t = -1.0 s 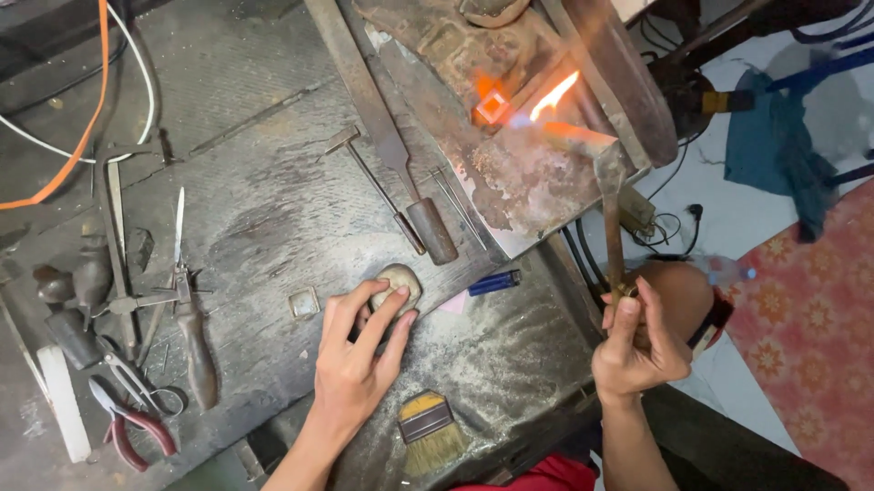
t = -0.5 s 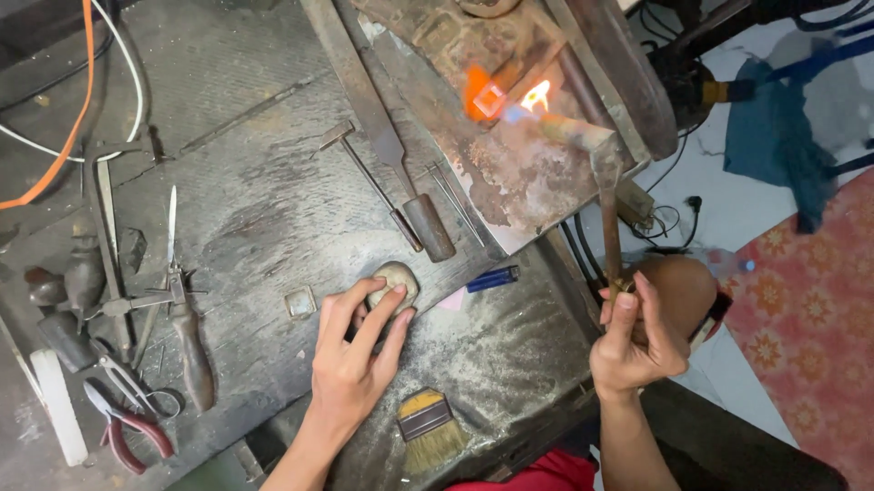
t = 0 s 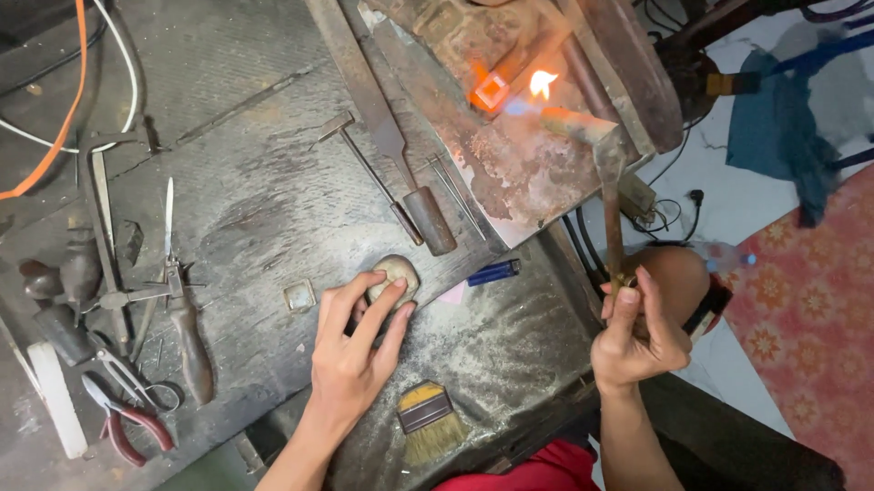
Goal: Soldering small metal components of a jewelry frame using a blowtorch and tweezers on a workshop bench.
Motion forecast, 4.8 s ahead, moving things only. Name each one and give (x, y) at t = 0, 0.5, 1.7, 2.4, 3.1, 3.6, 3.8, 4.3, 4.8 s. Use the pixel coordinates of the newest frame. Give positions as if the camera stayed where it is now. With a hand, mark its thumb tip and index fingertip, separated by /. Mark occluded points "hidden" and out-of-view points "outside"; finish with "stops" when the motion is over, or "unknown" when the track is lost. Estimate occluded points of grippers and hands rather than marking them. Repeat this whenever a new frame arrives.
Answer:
right hand: (633, 292)/(640, 274) (634, 293)/(639, 274) (631, 283)/(637, 266) (631, 281)/(636, 265) (632, 283)/(639, 267) (631, 282)/(640, 266) (631, 281)/(641, 265) stops

